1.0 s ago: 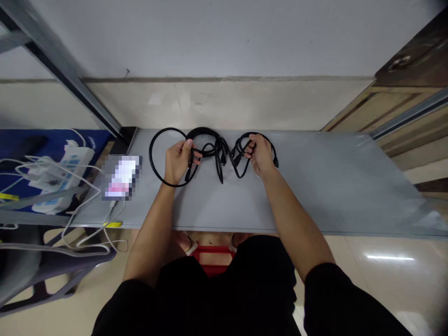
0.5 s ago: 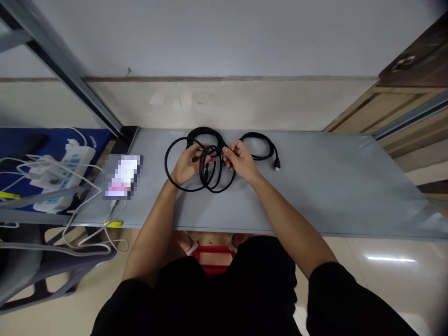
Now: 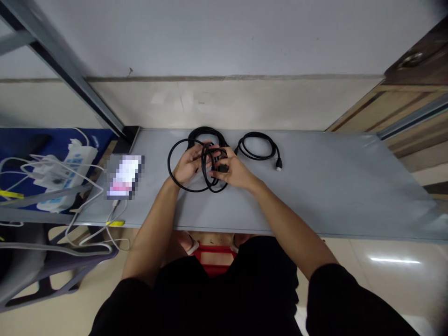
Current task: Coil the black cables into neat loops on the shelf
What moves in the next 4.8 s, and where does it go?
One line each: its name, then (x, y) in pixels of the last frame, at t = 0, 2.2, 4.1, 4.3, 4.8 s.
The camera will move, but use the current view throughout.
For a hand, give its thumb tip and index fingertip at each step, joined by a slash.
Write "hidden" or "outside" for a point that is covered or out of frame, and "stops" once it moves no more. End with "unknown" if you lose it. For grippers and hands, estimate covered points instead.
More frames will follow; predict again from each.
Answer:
black cable: (202, 167) (217, 161) (222, 162) (220, 164) (221, 166)
left hand: (213, 160)/(213, 145) (204, 153)/(206, 154) (211, 157)/(211, 145) (206, 156)/(209, 153) (212, 156)/(213, 149)
right hand: (207, 174)/(212, 171) (232, 138)/(231, 141) (228, 141)/(222, 142) (225, 144)/(223, 146) (225, 144)/(225, 150)

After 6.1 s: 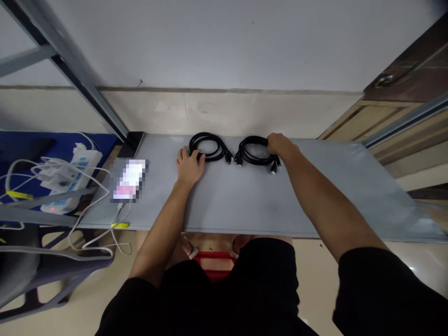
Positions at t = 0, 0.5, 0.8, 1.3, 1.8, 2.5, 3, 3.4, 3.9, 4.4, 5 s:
black cable: (208, 147) (210, 152) (215, 164) (218, 172) (214, 175) (209, 167) (221, 177) (215, 171) (217, 170) (225, 174) (220, 171)
left hand: (204, 156)/(202, 153) (195, 154)/(190, 144) (207, 155)/(205, 142) (214, 156)/(215, 145) (223, 162)/(221, 153) (210, 152)/(206, 144) (224, 165)/(227, 159) (205, 148)/(207, 146) (189, 141)/(188, 129) (217, 163)/(222, 159) (217, 167)/(217, 165)
right hand: (264, 151)/(266, 145) (243, 141)/(240, 134) (226, 151)/(221, 150) (225, 155)/(221, 154) (220, 159)/(216, 158) (229, 154)/(229, 151) (220, 160)/(216, 157) (225, 157)/(220, 155) (226, 155)/(223, 154) (227, 156)/(219, 151) (229, 156)/(221, 149)

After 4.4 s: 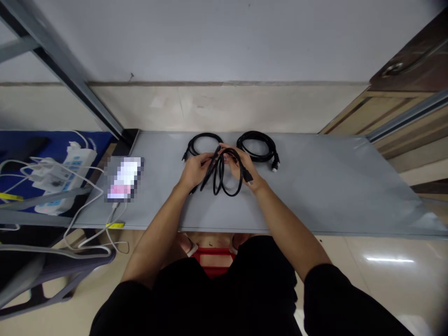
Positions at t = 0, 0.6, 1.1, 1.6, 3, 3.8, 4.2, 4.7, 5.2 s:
black cable: (222, 172) (217, 169) (219, 165) (210, 161) (202, 165) (204, 174) stops
left hand: (213, 161)/(219, 156) (213, 164)/(214, 162) (206, 152)/(206, 152) (194, 138)/(196, 154) (213, 167)/(218, 157) (211, 167)/(217, 164) stops
right hand: (223, 153)/(215, 148) (225, 153)/(218, 146) (231, 147)/(225, 142) unknown

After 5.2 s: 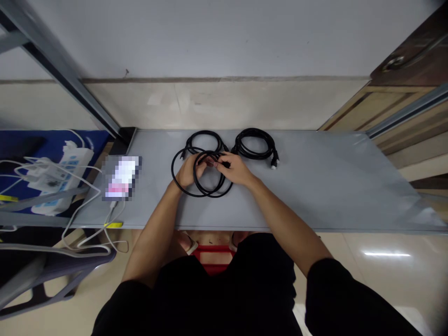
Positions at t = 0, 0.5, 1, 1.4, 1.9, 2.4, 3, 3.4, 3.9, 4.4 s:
black cable: (203, 173) (204, 173) (205, 173) (207, 173) (209, 161) (220, 157) (213, 162) (213, 160) (217, 165) (219, 162)
left hand: (209, 165)/(214, 164) (207, 164)/(215, 163) (205, 161)/(213, 162) (208, 163)/(214, 163) (197, 151)/(197, 148) (200, 150)/(206, 151) (196, 153)/(197, 154) (199, 147)/(200, 148) (207, 149)/(210, 147) (213, 151)/(210, 141)
right hand: (213, 164)/(219, 171) (220, 167)/(212, 169) (220, 167)/(209, 162) (216, 165)/(226, 170) (236, 149)/(246, 157) (240, 151)/(240, 143) (221, 146)/(229, 151) (223, 147)/(232, 151) (224, 149)/(235, 152) (225, 141)/(224, 139)

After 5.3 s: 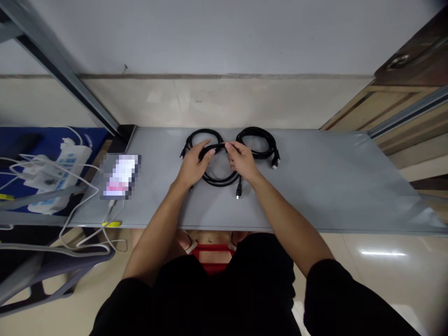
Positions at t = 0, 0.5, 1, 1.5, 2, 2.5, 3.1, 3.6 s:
black cable: (218, 164) (208, 162) (209, 165) (221, 156) (223, 156) (255, 138) (254, 142) (254, 143)
black cable: (204, 141) (204, 141) (204, 141) (204, 141) (204, 141) (204, 141) (203, 146) (203, 159)
left hand: (213, 148)/(213, 141) (196, 143)/(201, 142) (204, 145)/(210, 145) (211, 157)/(209, 138) (211, 156)/(211, 144) (207, 155)/(213, 153) (198, 152)/(197, 153) (190, 157)/(191, 149)
right hand: (224, 141)/(221, 147) (220, 151)/(223, 152) (219, 149)/(220, 150) (231, 138)/(229, 136) (234, 133)/(232, 138) (268, 115)/(263, 124) (265, 147)/(265, 135) (248, 129)/(253, 116)

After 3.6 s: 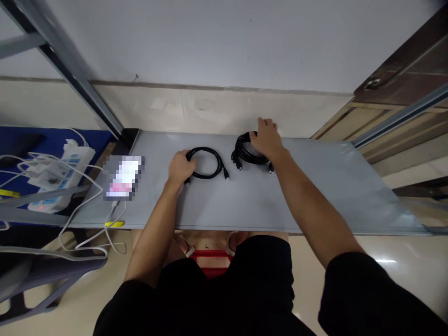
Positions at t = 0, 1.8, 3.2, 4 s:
black cable: (205, 162) (208, 170) (214, 167) (207, 163)
left hand: (193, 160)/(193, 153) (213, 154)/(215, 144) (202, 144)/(201, 143) (206, 143)/(204, 147)
right hand: (247, 136)/(251, 125) (213, 154)/(208, 150) (237, 139)/(231, 135) (235, 137)/(238, 145)

